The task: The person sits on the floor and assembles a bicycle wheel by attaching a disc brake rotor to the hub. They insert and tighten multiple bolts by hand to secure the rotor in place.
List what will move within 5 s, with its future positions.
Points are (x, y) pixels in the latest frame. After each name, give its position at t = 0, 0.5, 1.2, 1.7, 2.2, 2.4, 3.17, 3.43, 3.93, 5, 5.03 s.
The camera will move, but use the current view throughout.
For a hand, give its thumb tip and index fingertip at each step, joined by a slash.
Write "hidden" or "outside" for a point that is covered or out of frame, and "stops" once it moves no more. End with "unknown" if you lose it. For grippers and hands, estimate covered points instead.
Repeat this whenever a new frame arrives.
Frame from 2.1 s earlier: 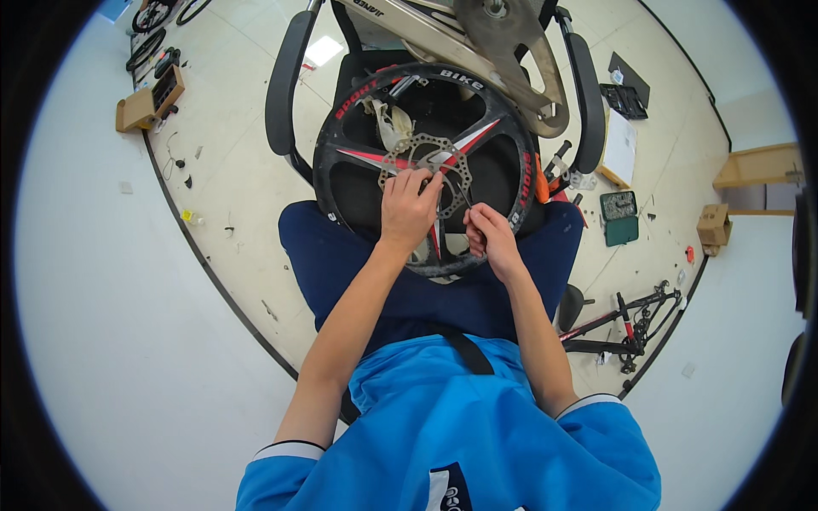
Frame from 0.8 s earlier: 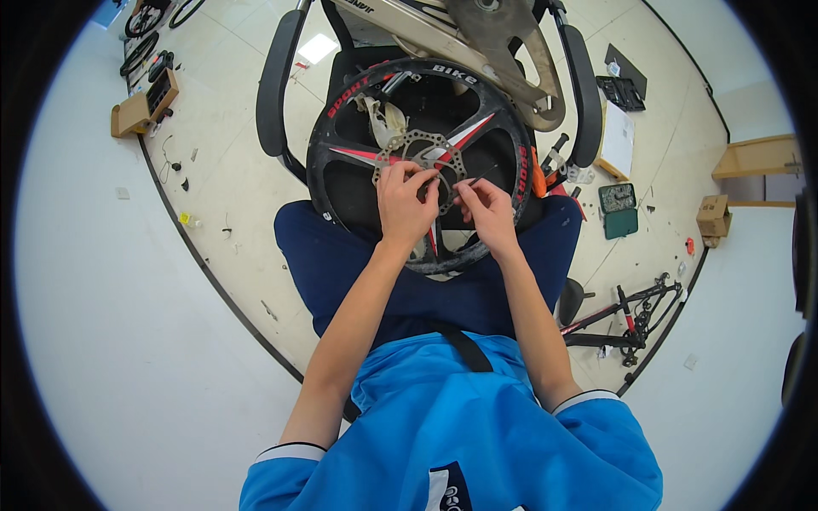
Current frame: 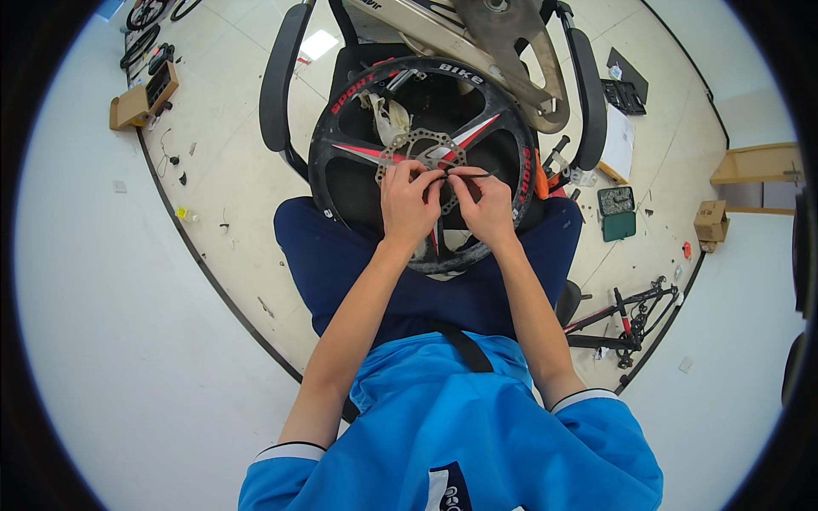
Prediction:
black L-shaped hex key: (470, 176) (467, 192) (465, 189) (461, 180) (461, 177) (455, 167) (446, 169) (447, 166) (442, 175) (441, 167) (441, 167)
left hand: (439, 183)/(438, 172) (434, 187)/(435, 176) (434, 181)/(434, 168) (429, 173)/(427, 161) (430, 172)/(428, 160) (431, 172)/(429, 161) (433, 169)/(432, 159) (434, 168)/(433, 161) (427, 171)/(426, 162) (430, 170)/(432, 157) (429, 170)/(431, 156)
right hand: (455, 179)/(454, 170) (448, 191)/(446, 181) (447, 187)/(446, 176) (441, 177)/(440, 168) (441, 174)/(440, 166) (438, 169)/(440, 160) (434, 168)/(443, 168) (440, 165)/(444, 161) (430, 171)/(427, 159) (434, 171)/(435, 157) (435, 171)/(436, 157)

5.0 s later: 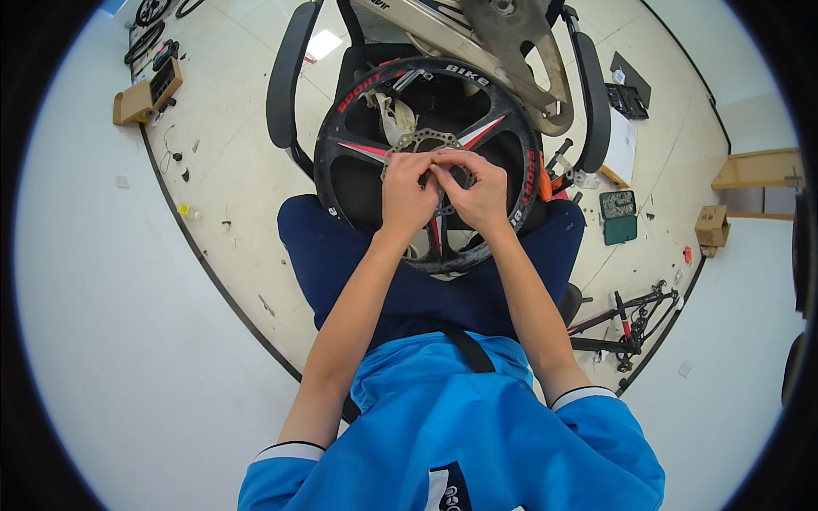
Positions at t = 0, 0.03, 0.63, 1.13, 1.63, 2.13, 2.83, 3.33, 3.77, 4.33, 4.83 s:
black L-shaped hex key: (446, 167) (446, 167) (452, 166) (446, 167) (449, 165) (439, 158) (464, 165) (457, 167) (453, 161) (463, 172) (464, 174)
left hand: (435, 170)/(437, 158) (434, 170)/(437, 157) (435, 170)/(437, 161) (432, 169)/(438, 160) (437, 167)/(438, 158) (432, 166)/(435, 158) (420, 170)/(426, 161) (422, 175)/(433, 163) (423, 175)/(432, 165) (423, 177)/(431, 165) (412, 207)/(402, 214)
right hand: (439, 171)/(440, 157) (440, 171)/(441, 157) (440, 167)/(436, 155) (438, 168)/(440, 157) (440, 166)/(444, 154) (438, 164)/(439, 153) (464, 170)/(464, 161) (454, 171)/(454, 165) (455, 167)/(453, 159) (472, 179)/(476, 172) (488, 183)/(493, 180)

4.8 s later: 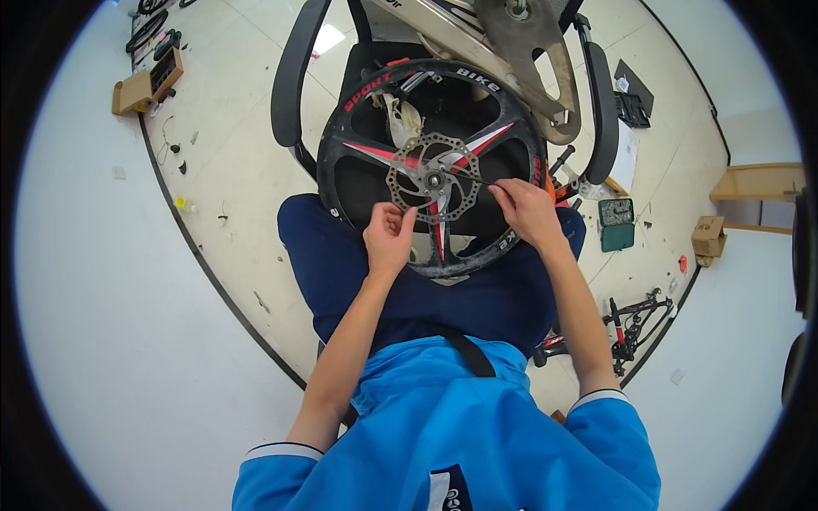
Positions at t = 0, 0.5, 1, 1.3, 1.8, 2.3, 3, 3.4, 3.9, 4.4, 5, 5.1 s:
black L-shaped hex key: (469, 179) (462, 189) (448, 200) (442, 200) (448, 198) (444, 200) stops
left hand: (415, 210)/(404, 216) (427, 222)/(429, 229) (429, 221)/(429, 229) (427, 222)/(427, 228) (416, 213)/(409, 210) (433, 221)/(382, 155) (417, 222)/(413, 140) (432, 217)/(412, 140) (433, 220)/(412, 141) (429, 224)/(409, 144) (426, 217)/(410, 145) (418, 217)/(399, 154)
right hand: (493, 189)/(497, 186) (481, 204)/(491, 212) (452, 220)/(459, 234) (445, 221)/(449, 235) (461, 220)/(457, 224) (455, 228)/(463, 205) (452, 233)/(481, 147) (452, 230)/(456, 139) (441, 231)/(431, 155) (430, 229)/(419, 160) (437, 228)/(464, 164) (449, 233)/(484, 193)

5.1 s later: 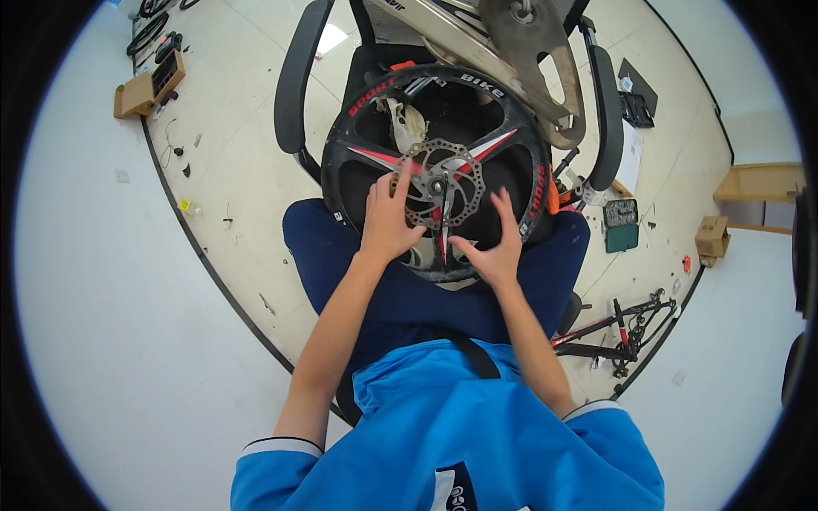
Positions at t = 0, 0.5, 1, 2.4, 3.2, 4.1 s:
black L-shaped hex key: (444, 204) (442, 201) (443, 209) (448, 228) stops
left hand: (424, 221)/(405, 159) (427, 238)/(427, 233) (426, 237)/(426, 235) (446, 213)/(441, 196) (445, 211)/(442, 197) (445, 199)/(441, 198)
right hand: (455, 238)/(490, 198) (436, 231)/(437, 231) (441, 227)/(435, 239) (448, 255)/(448, 258) (448, 245)/(448, 261) (448, 234)/(445, 252)

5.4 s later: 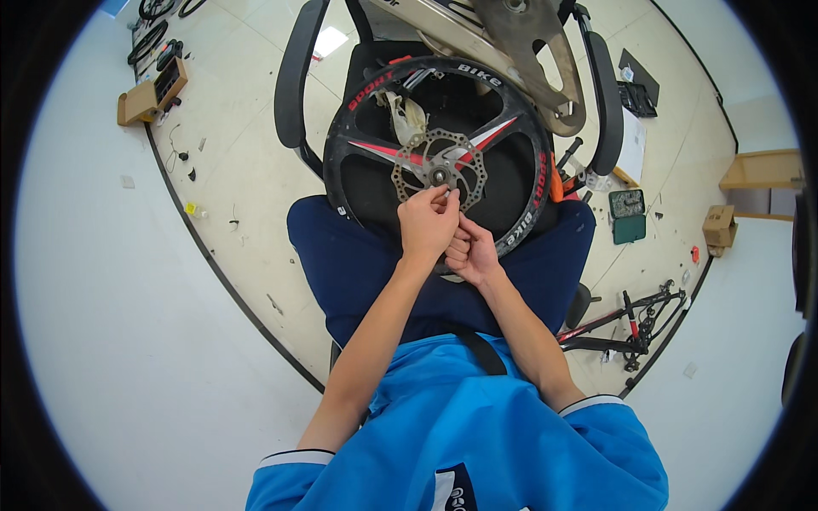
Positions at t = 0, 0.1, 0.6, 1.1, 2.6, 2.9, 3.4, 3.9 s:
black L-shaped hex key: (458, 211) (457, 210) (454, 212) (444, 212) (465, 225) (470, 227) (472, 223) (473, 186)
left hand: (453, 189)/(446, 186) (452, 191)/(445, 187) (452, 193)/(446, 189) (441, 195)/(437, 191) (451, 185)/(459, 199) (448, 185)/(463, 203) (447, 183)/(467, 204) (447, 181)/(469, 186)
right hand: (461, 211)/(471, 238) (462, 211)/(471, 238) (456, 211)/(461, 240) (450, 213)/(451, 241) (472, 231)/(491, 232) (485, 231)/(490, 214) (494, 228)/(474, 165) (503, 187)/(471, 163)

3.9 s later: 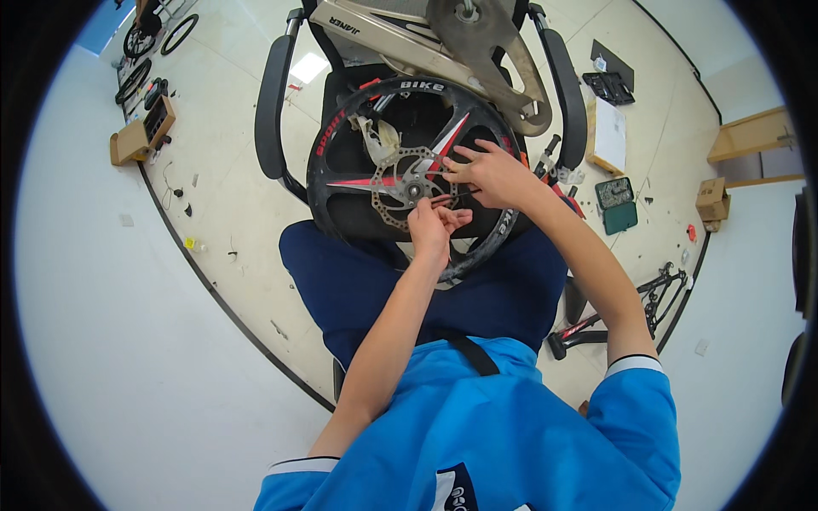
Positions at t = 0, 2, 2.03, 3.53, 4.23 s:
black L-shaped hex key: (451, 197) hidden hidden (418, 216) (421, 223)
left hand: (426, 195)/(448, 197) (416, 212)/(408, 223) (416, 211)/(408, 223) (424, 212)/(428, 231) (427, 230)/(438, 244)
right hand: (480, 194)/(446, 175) (405, 252)/(407, 256) (406, 254)/(408, 258) (501, 134)/(516, 128) (497, 115)/(498, 130)

